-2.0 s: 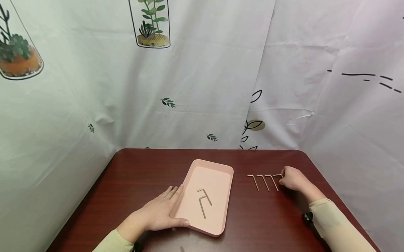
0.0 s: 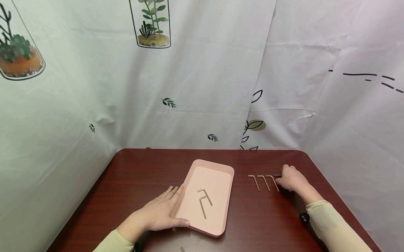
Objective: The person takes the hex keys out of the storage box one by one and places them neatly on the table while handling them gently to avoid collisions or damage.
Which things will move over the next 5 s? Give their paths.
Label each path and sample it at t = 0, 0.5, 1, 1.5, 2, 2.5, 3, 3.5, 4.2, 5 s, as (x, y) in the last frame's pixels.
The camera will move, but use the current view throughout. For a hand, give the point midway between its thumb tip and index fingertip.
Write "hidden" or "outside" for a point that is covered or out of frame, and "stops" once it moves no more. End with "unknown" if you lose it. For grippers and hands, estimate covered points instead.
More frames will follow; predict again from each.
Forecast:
right hand: (282, 178) (270, 170) (255, 170) (246, 173) (237, 174) (228, 177) (220, 181) (214, 186) (206, 191) (206, 198)

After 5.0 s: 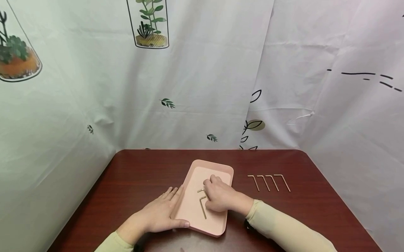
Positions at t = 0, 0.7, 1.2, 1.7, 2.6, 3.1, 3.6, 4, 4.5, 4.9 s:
metal L-shaped hex key: (206, 194) (205, 193) (204, 193) (204, 194) (205, 194) (206, 192) (208, 191) (209, 189) (210, 188) (212, 185)
right hand: (206, 199) (206, 200) (206, 200) (206, 199) (206, 198) (208, 196) (209, 196) (210, 195) (210, 194) (212, 192)

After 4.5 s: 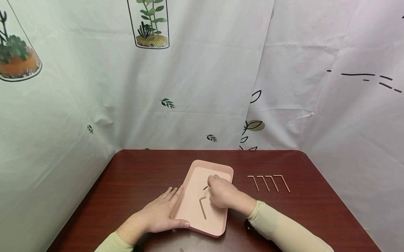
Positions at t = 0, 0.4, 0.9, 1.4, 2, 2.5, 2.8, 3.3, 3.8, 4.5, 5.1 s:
metal L-shaped hex key: (210, 188) (212, 185) (217, 184) (224, 183) (232, 180) (239, 179) (243, 179) (250, 179) (255, 178) (266, 178) (274, 177)
right hand: (210, 194) (212, 192) (217, 190) (223, 187) (232, 186) (239, 185) (243, 185) (250, 185) (255, 184) (265, 183) (273, 181)

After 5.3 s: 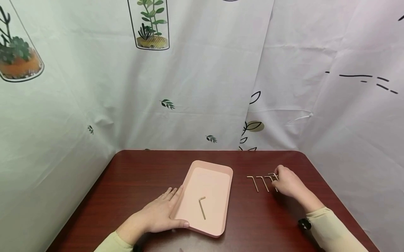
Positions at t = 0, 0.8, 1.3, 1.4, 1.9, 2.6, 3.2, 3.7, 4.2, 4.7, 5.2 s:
metal L-shaped hex key: (276, 176) (284, 176) (289, 177) (290, 176) (291, 178) (291, 179) (290, 179) (290, 178) (292, 182) stops
right hand: (275, 181) (284, 179) (289, 180) (290, 181) (292, 183) (292, 186) (292, 184) (291, 183) (289, 177) (281, 173) (271, 172)

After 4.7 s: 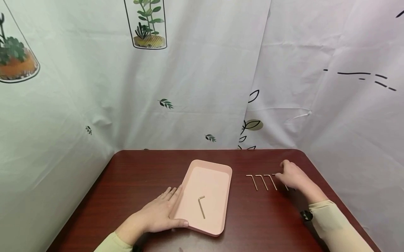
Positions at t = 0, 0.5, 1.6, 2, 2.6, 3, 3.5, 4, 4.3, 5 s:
right hand: (280, 172) (270, 171) (246, 170) (240, 172) (231, 176) (224, 180) (217, 185) (211, 190) (208, 193) (204, 200)

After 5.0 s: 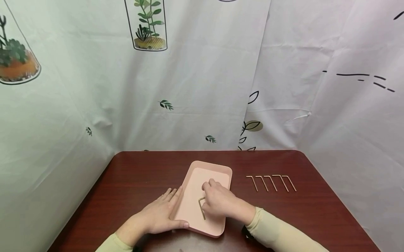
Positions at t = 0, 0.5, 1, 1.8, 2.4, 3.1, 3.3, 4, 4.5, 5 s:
metal L-shaped hex key: (201, 208) (201, 208) (201, 206) (198, 203) (198, 203) (204, 200) (205, 198) (213, 192) (220, 187) (230, 182)
right hand: (204, 201) (202, 206) (201, 212) (200, 211) (200, 210) (202, 205) (204, 203) (214, 200) (221, 194) (231, 189)

